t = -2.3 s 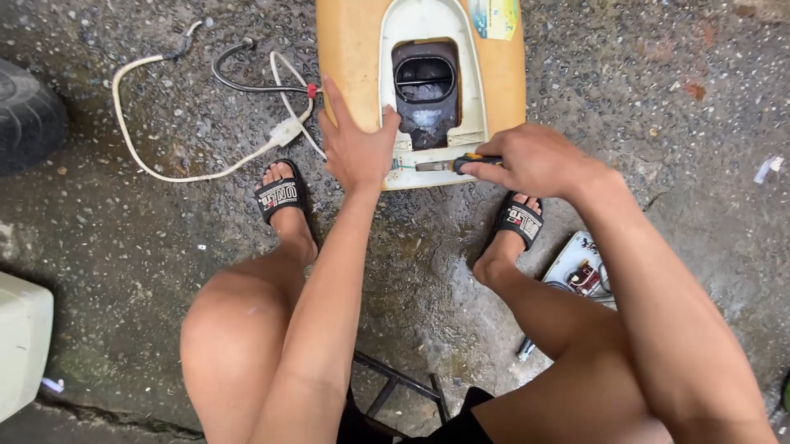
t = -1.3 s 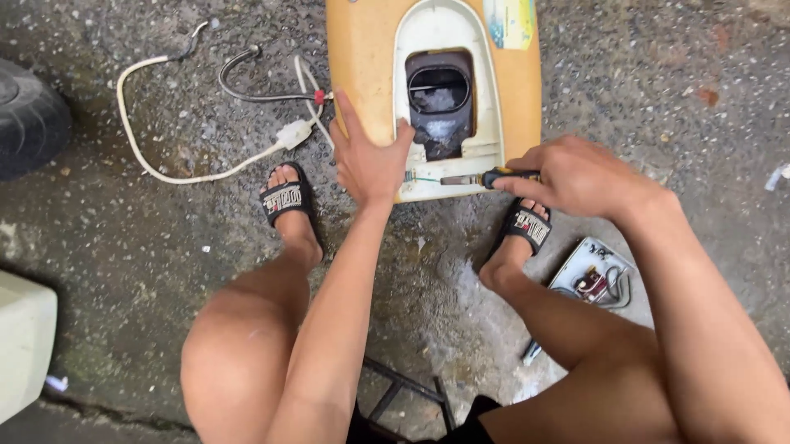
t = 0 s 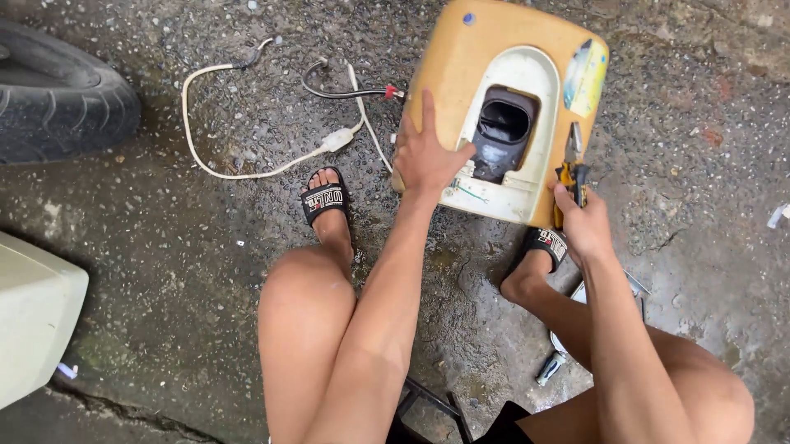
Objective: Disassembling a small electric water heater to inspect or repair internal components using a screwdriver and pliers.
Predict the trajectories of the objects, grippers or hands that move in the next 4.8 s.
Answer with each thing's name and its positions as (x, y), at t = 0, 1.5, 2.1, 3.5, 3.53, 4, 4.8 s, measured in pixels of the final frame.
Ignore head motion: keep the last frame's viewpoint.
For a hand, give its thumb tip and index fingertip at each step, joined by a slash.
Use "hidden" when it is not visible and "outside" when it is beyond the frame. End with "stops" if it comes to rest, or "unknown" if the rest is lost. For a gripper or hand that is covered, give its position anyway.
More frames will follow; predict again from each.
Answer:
yellow and white water heater: (500, 113) (524, 132) (519, 132) (518, 135) (518, 135) (517, 135) (509, 129)
pliers with black and yellow handles: (573, 173) (558, 231) (503, 232) (498, 228) (498, 227) (499, 226) (483, 224)
left hand: (467, 142)/(426, 92) (488, 170)/(453, 116) (466, 165)/(439, 113) (466, 165)/(438, 113) (466, 165)/(438, 113) (466, 165)/(437, 113) (465, 141)/(418, 103)
right hand: (559, 187)/(550, 189) (570, 254)/(561, 260) (516, 253)/(506, 244) (505, 248)/(502, 250) (505, 248)/(502, 250) (504, 246)/(503, 249) (477, 238)/(478, 248)

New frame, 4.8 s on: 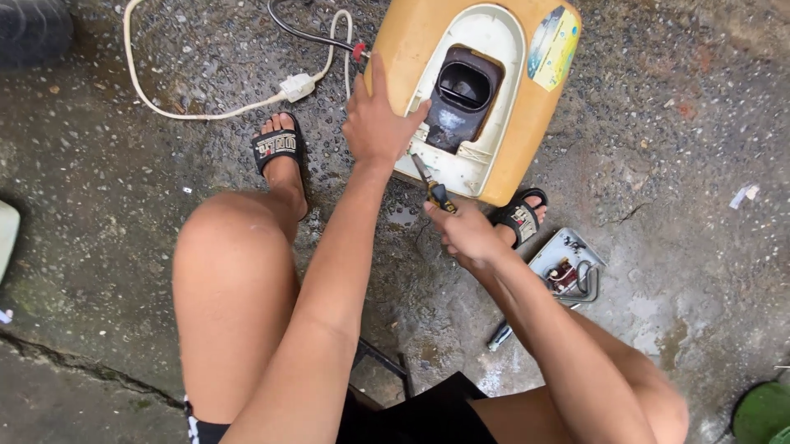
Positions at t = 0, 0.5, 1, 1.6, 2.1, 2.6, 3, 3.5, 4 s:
yellow and white water heater: (472, 91) (478, 101) (481, 106) (486, 99) (487, 103) (477, 94) (481, 87) (491, 97) (489, 90)
pliers with black and yellow handles: (436, 191) (431, 193) (444, 188) (430, 190) (429, 179) (431, 183) (437, 184) (442, 172) (447, 188)
left hand: (426, 102)/(376, 53) (424, 106)/(382, 51) (423, 111)/(390, 53) (423, 101)/(390, 38) (427, 107)/(398, 45) (422, 99)/(387, 39) (428, 96)/(393, 34) (438, 103)/(407, 44) (439, 96)/(405, 36)
right hand: (428, 205)/(429, 217) (424, 206)/(433, 225) (440, 201)/(442, 221) (423, 207)/(428, 223) (421, 194)/(426, 211) (426, 203)/(424, 213) (429, 205)/(429, 213) (432, 193)/(433, 199) (448, 211)/(459, 204)

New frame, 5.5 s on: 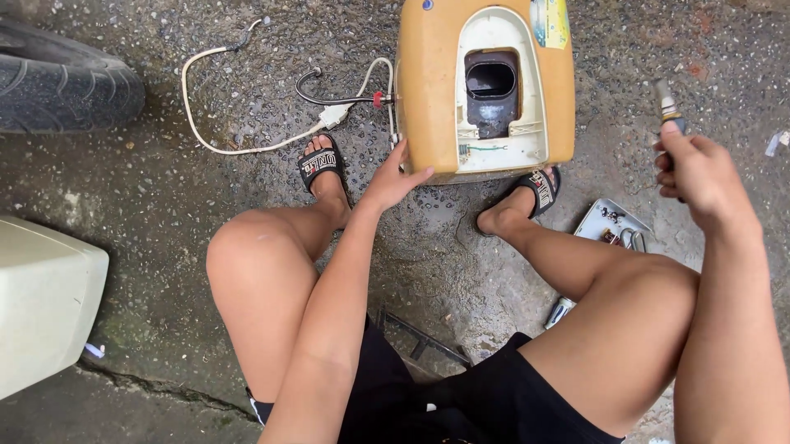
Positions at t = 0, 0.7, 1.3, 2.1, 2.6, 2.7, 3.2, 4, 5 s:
yellow and white water heater: (484, 84) (492, 82) (491, 83) (482, 76) (496, 84) (502, 83) (527, 87) (566, 87) (573, 100)
pliers with black and yellow handles: (670, 117) hidden hidden hidden (533, 345) stops
left hand: (431, 175)/(408, 138) (443, 169)/(420, 116) (431, 164)/(418, 113) (451, 129)/(400, 112) (482, 144)/(423, 93) (511, 161)/(456, 97) (517, 173)/(518, 120) (463, 165)/(459, 159) (458, 161)/(468, 159)
right hand: (672, 127)/(660, 153) (655, 290)/(663, 296) (640, 295)/(645, 300) (524, 131)/(571, 115) (540, 151)/(572, 149) (564, 155)/(582, 156) (511, 122)/(577, 98) (647, 130)/(653, 116) (655, 134)/(662, 118)

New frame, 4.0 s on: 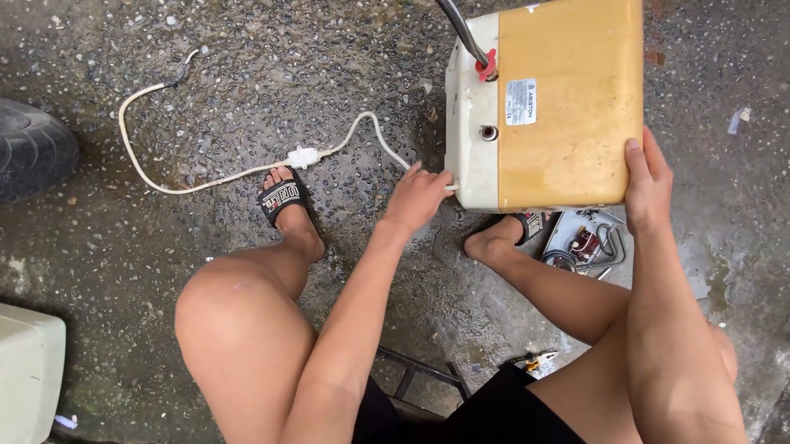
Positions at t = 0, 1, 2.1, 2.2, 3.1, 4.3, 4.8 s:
yellow and white water heater: (546, 104) (554, 115) (531, 91) (520, 89) (444, 119) (555, 112) (522, 118)
white power cord with inline breaker: (302, 158) (309, 156) (319, 167) (319, 167) (319, 167) (373, 173) (374, 179)
left hand: (447, 191)/(443, 184) (442, 189)/(452, 186) (439, 185)/(430, 136) (431, 185)/(422, 138) (378, 195)/(378, 150) (540, 209)/(565, 204) (535, 194)/(548, 206)
right hand: (634, 147)/(637, 129) (641, 148)/(647, 129) (579, 148)/(606, 111) (571, 145)/(596, 105) (517, 176)/(520, 163) (616, 169)/(621, 138) (599, 148)/(611, 127)

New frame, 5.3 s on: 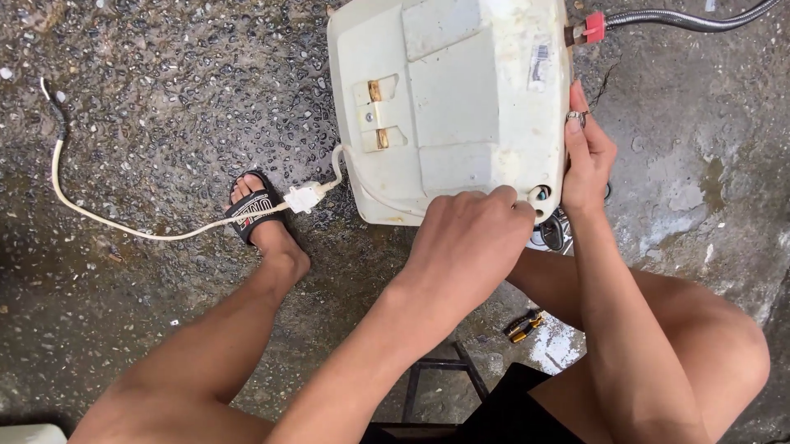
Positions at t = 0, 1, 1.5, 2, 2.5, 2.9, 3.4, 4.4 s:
yellow and white water heater: (452, 109) (459, 94) (440, 113) (409, 140) (426, 155) stops
white power cord with inline breaker: (304, 197) (290, 124) (289, 181) (253, 200) (284, 219) (289, 226) (283, 218) (278, 220)
left hand: (504, 227)/(498, 239) (377, 214)/(409, 194) outside (205, 283)/(213, 259) (486, 427)/(496, 391) (519, 253)/(530, 221) (503, 231)/(490, 206) (493, 240)/(484, 224)
right hand: (570, 124)/(570, 93) (553, 127)/(563, 95) (405, 146)/(424, 140) (381, 201)/(373, 165) (531, 315)/(538, 282) (543, 218)/(549, 200) (528, 186)/(519, 185) (513, 181)/(533, 175)

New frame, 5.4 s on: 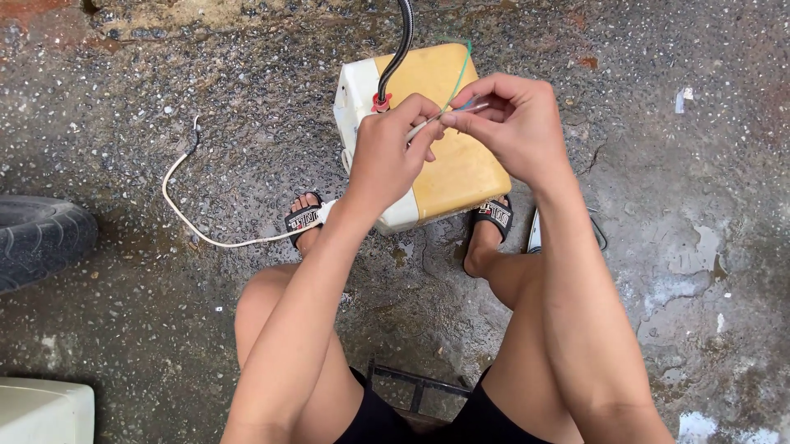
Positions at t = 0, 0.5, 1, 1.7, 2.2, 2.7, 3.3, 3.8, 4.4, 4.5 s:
left hand: (436, 129)/(437, 125) (415, 96)/(420, 96) (427, 99)/(422, 98) (428, 101)/(431, 102) (439, 120)/(444, 128) (441, 129)/(445, 146) (428, 137)/(427, 132) (428, 137)/(431, 134) (421, 130)/(422, 122) (416, 126)/(417, 117)
right hand: (451, 120)/(457, 108) (445, 115)/(452, 107) (440, 109)/(440, 103) (444, 95)/(448, 97) (466, 117)/(469, 112) (459, 116)/(463, 113) (445, 140)/(447, 120) (440, 129)/(444, 118) (435, 125)/(442, 111) (438, 119)/(460, 106)

